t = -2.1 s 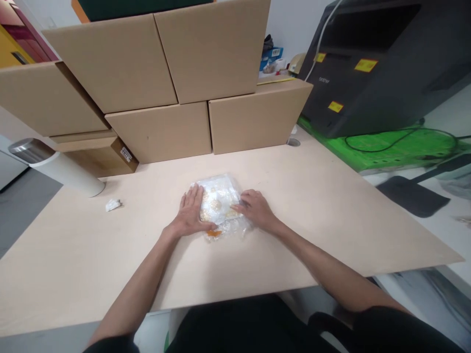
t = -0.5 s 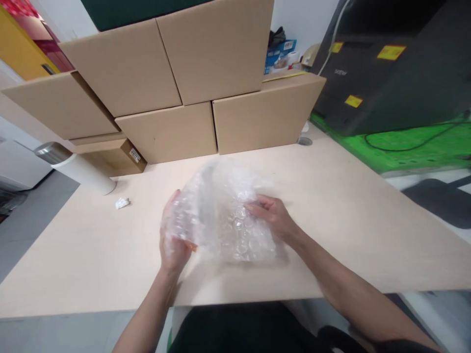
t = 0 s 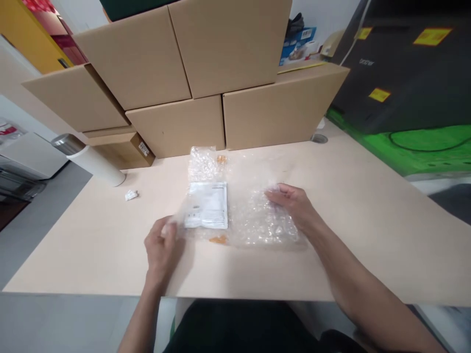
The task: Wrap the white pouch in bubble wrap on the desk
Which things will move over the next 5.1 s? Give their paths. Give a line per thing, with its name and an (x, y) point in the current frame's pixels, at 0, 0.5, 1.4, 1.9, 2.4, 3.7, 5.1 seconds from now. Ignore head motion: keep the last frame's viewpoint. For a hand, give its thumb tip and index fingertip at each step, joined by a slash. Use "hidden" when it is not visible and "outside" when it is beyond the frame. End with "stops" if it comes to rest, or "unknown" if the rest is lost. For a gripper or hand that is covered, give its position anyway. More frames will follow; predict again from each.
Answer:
white pouch with yellow circles: (206, 205) (206, 205) (169, 222) (164, 220) (158, 217) (234, 204) (249, 245)
clear bubble wrap sheet: (239, 199) (226, 204) (225, 209) (226, 206) (216, 203) (243, 195) (255, 249)
left hand: (174, 223)/(173, 219) (150, 236)/(151, 232) (154, 228)/(154, 238) (152, 226)/(152, 230) (137, 215)/(156, 219) (226, 202)/(227, 185) (209, 187)/(231, 196)
right hand: (265, 192)/(271, 197) (271, 199)/(287, 204) (273, 193)/(278, 190) (171, 244)/(171, 232) (166, 225)/(166, 222) (234, 190)/(224, 194) (253, 211)/(247, 201)

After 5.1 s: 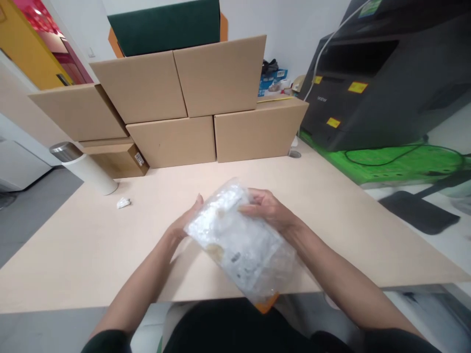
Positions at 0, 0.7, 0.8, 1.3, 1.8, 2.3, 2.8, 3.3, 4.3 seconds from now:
white pouch with yellow circles: (237, 238) (225, 204) (225, 204) (226, 207) (227, 206) (227, 206) (226, 207) (228, 206) (201, 198)
clear bubble wrap sheet: (243, 245) (229, 212) (229, 212) (228, 213) (229, 212) (229, 211) (228, 212) (231, 211) (226, 199)
left hand: (203, 191)/(222, 201) (220, 206)/(206, 192) (220, 207)/(206, 187) (221, 230)/(214, 191) (219, 233)/(214, 191) (219, 234)/(214, 192) (219, 231)/(215, 195) (239, 246)/(234, 208) (193, 212)/(185, 201)
right hand: (240, 209)/(235, 202) (236, 190)/(236, 180) (235, 194)/(231, 186) (239, 227)/(234, 189) (244, 229)/(236, 189) (243, 227)/(235, 190) (242, 227)/(236, 191) (248, 198)/(247, 191) (245, 201)/(245, 202)

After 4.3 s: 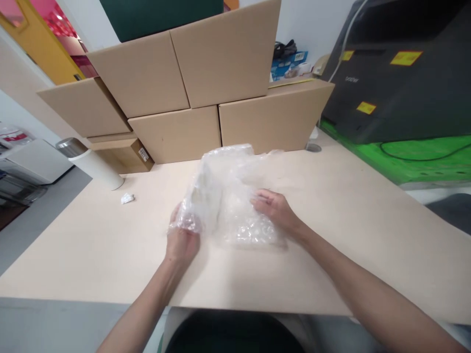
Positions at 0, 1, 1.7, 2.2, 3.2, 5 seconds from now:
white pouch with yellow circles: (202, 196) (203, 210) (203, 210) (203, 210) (162, 219) (196, 210)
clear bubble wrap sheet: (230, 198) (227, 200) (230, 202) (217, 205) (213, 209) (217, 201)
left hand: (193, 211)/(186, 199) (116, 264)/(91, 261) (188, 238)/(192, 234) (155, 242)/(158, 238) (141, 230)/(142, 238) (172, 205)/(172, 195)
right hand: (250, 201)/(250, 202) (255, 197)/(264, 200) (257, 199)/(265, 201) (257, 200)/(263, 202) (257, 198)/(261, 193) (198, 198)/(194, 204)

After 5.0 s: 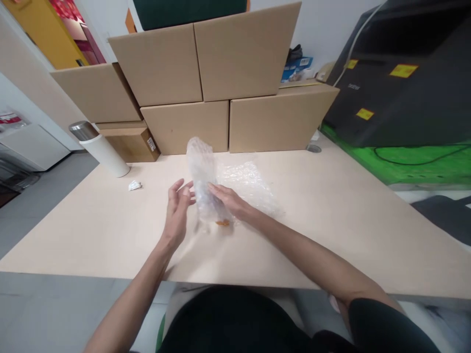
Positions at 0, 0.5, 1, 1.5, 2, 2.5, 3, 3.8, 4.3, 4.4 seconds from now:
white pouch with yellow circles: (208, 196) (242, 183) (240, 177) (243, 222) (231, 196) stops
clear bubble wrap sheet: (227, 189) (243, 183) (242, 177) (251, 230) (234, 203) stops
left hand: (186, 189)/(184, 181) (260, 200)/(260, 185) (258, 199)/(261, 187) (203, 174)/(236, 179) (223, 189)/(220, 187) (225, 203)/(218, 180) (219, 222)/(215, 181) (221, 219)/(215, 181) (213, 194)/(209, 196) (214, 194)/(209, 196)
right hand: (209, 185)/(204, 192) (261, 185)/(260, 178) (242, 175)/(246, 173) (250, 193)/(244, 183) (242, 181)/(246, 174) (240, 206)/(242, 180) (246, 219)/(243, 182) (243, 217)/(243, 183) (249, 198)/(248, 191) (250, 197)/(248, 188)

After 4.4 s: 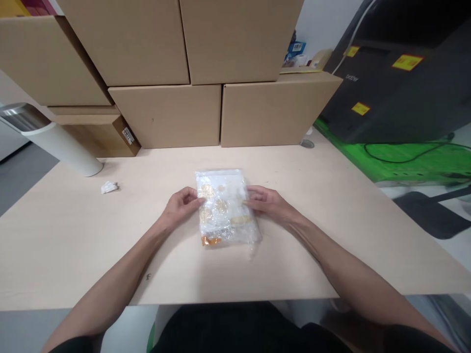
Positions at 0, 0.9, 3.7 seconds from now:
white pouch with yellow circles: (223, 201) (236, 205) (170, 211)
clear bubble wrap sheet: (226, 209) (242, 214) (227, 199)
left hand: (204, 199)/(199, 199) (227, 211)/(203, 175) (149, 223)/(143, 233)
right hand: (245, 202)/(242, 190) (256, 194)/(244, 194) (278, 179)/(283, 170)

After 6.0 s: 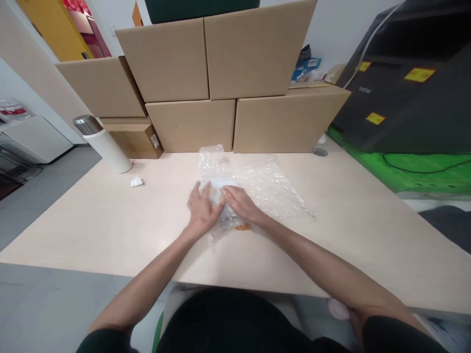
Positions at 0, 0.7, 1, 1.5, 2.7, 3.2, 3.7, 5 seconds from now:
white pouch with yellow circles: (218, 194) (266, 182) (262, 181) (260, 180) (227, 212) (240, 201) (234, 188) (234, 190)
clear bubble wrap sheet: (249, 190) (263, 181) (265, 182) (262, 180) (233, 218) (244, 210) (237, 195) (235, 195)
left hand: (222, 201)/(212, 186) (271, 193)/(273, 176) (281, 201)/(285, 187) (277, 205)/(281, 193) unknown
right hand: (222, 191)/(219, 195) (277, 179)/(267, 178) (289, 179)/(284, 181) (260, 175)/(268, 176) (246, 185)/(246, 177) (253, 173)/(257, 174) (245, 173)/(248, 164) (246, 222)/(244, 179)

